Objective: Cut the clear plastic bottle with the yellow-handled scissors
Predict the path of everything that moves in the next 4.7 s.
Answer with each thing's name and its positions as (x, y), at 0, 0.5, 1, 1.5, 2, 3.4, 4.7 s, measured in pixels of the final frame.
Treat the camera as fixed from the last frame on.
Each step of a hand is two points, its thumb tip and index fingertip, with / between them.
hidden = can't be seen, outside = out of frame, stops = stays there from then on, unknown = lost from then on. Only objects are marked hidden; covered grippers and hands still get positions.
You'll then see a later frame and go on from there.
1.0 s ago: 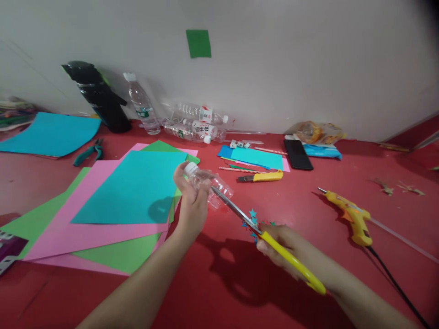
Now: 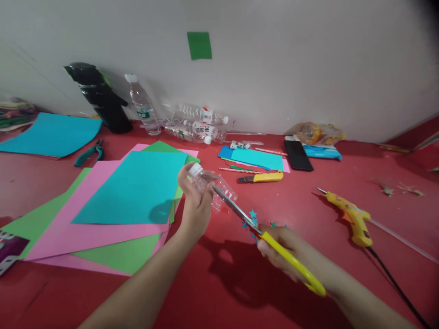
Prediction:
clear plastic bottle top with white cap: (213, 187) (218, 190) (220, 193) (220, 192) (219, 192) (207, 184) (208, 187)
yellow-handled scissors: (263, 236) (263, 235) (264, 233) (265, 233) (266, 233) (265, 226) (262, 232)
left hand: (216, 182)/(200, 167) (218, 187)/(204, 169) (220, 191)/(207, 170) (220, 192)/(208, 171) (221, 192)/(209, 171) (207, 180)/(191, 166) (209, 177)/(193, 169)
right hand: (255, 240)/(274, 254) (255, 241)/(276, 255) (256, 243)/(273, 253) (254, 242)/(275, 252) (253, 245)/(277, 252) (255, 239)/(268, 247) (258, 249)/(274, 255)

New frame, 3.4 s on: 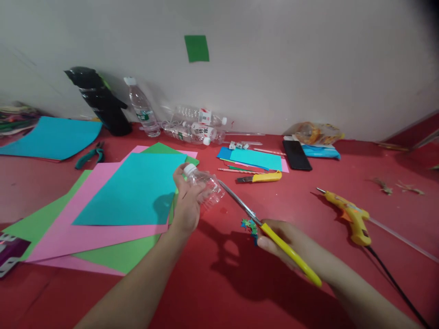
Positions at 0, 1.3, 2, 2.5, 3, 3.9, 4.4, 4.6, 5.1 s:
clear plastic bottle top with white cap: (205, 185) (206, 188) (206, 187) (207, 187) (212, 189) (216, 192) stops
left hand: (204, 181)/(189, 167) (207, 177)/(191, 170) (206, 178)/(191, 168) (207, 178)/(191, 167) (214, 181)/(196, 170) (219, 189)/(202, 172) (218, 188)/(202, 170) (219, 190)/(205, 172) (218, 193)/(206, 173)
right hand: (252, 239)/(265, 247) (254, 249)/(271, 254) (250, 242)/(267, 253) (249, 240)/(269, 252) (253, 240)/(265, 256) (253, 237)/(265, 254) (251, 239)/(269, 252) (255, 236)/(265, 253) (252, 238)/(270, 253)

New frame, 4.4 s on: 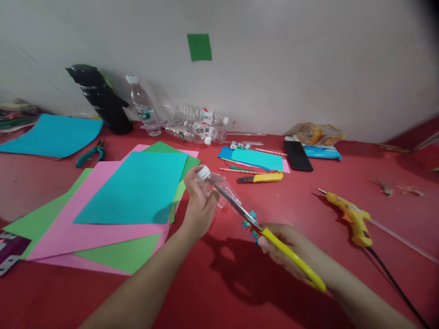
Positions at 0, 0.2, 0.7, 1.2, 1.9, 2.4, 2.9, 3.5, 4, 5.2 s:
clear plastic bottle top with white cap: (219, 190) (220, 191) (219, 191) (219, 191) (204, 181) (204, 185) (198, 183) (206, 187) (206, 187) (209, 186)
left hand: (221, 188)/(205, 170) (222, 190)/(207, 171) (220, 192)/(209, 173) (221, 192)/(209, 172) (205, 178)/(188, 161) (207, 179)/(191, 166) (199, 173)/(183, 168) (208, 176)/(192, 170) (209, 176)/(192, 171) (207, 178)/(191, 167)
right hand: (253, 239)/(271, 252) (257, 237)/(267, 253) (255, 238)/(273, 253) (254, 242)/(273, 252) (257, 239)/(269, 249) (252, 243)/(267, 249) (260, 252)/(273, 255) (261, 252)/(273, 259) (258, 251)/(274, 255) (255, 242)/(273, 254)

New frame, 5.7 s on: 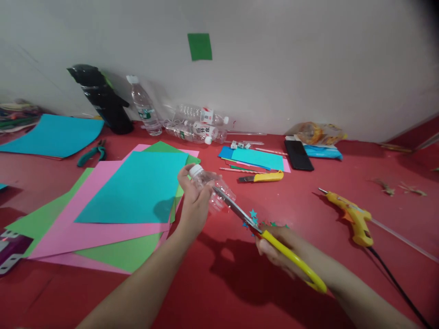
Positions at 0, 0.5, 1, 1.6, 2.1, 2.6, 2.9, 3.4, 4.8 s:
yellow-handled scissors: (263, 234) (264, 235) (264, 234) (264, 231) (266, 232) (265, 232) (265, 232) (263, 232) (262, 224)
left hand: (211, 181)/(194, 167) (212, 180)/(194, 167) (221, 185)/(202, 171) (222, 187)/(206, 172) (221, 189)/(209, 172) (224, 192)/(212, 174) (223, 192)/(211, 173) (222, 192)/(209, 173) (207, 182)/(197, 166)
right hand: (256, 241)/(272, 255) (251, 244)/(273, 253) (257, 239)/(270, 257) (255, 236)/(266, 253) (259, 236)/(274, 252) (259, 239)/(274, 253) (257, 241)/(275, 252) (255, 238)/(271, 251) (252, 237)/(268, 245)

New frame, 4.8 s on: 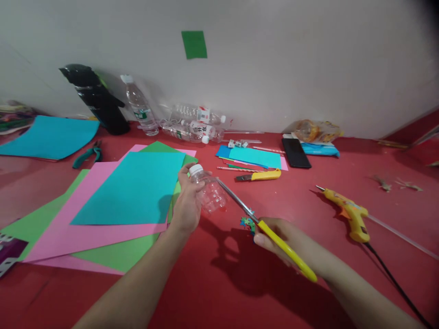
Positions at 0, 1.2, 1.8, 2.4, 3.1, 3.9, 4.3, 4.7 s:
clear plastic bottle top with white cap: (208, 188) (211, 188) (209, 187) (198, 183) (205, 185) stops
yellow-handled scissors: (259, 223) (268, 204) (261, 213) (262, 229) (260, 230) stops
left hand: (204, 182)/(194, 166) (210, 178)/(198, 166) (209, 178)/(197, 166) (196, 171)/(183, 166) (204, 174)/(189, 164) (202, 177)/(185, 161) stops
right hand: (249, 236)/(265, 243) (262, 207)/(258, 222) (255, 222)/(259, 232) (264, 249)/(268, 254) (262, 249)/(268, 257) (255, 239)/(270, 250) (255, 242)/(266, 257) (255, 239)/(268, 256)

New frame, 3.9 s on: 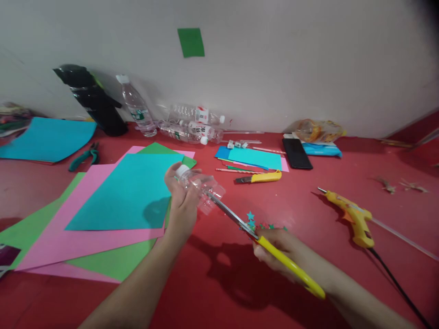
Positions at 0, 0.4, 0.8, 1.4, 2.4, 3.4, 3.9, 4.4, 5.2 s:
clear plastic bottle top with white cap: (201, 187) (205, 189) (204, 189) (209, 192) (211, 194) (214, 197) (214, 197) (213, 196) (200, 189)
left hand: (200, 181)/(182, 164) (204, 181)/(186, 165) (202, 182)/(185, 164) (209, 184)/(191, 167) (213, 191)/(199, 173) (216, 196)/(203, 175) (214, 195)/(202, 174) (213, 197)/(202, 175) (198, 183)/(185, 167)
right hand: (255, 249)/(270, 258) (254, 251)/(266, 265) (254, 248)/(269, 265) (254, 250)/(271, 261) (254, 247)/(266, 263) (252, 246)/(267, 260) (246, 246)/(268, 258) (248, 245)/(268, 258) (251, 247)/(270, 253)

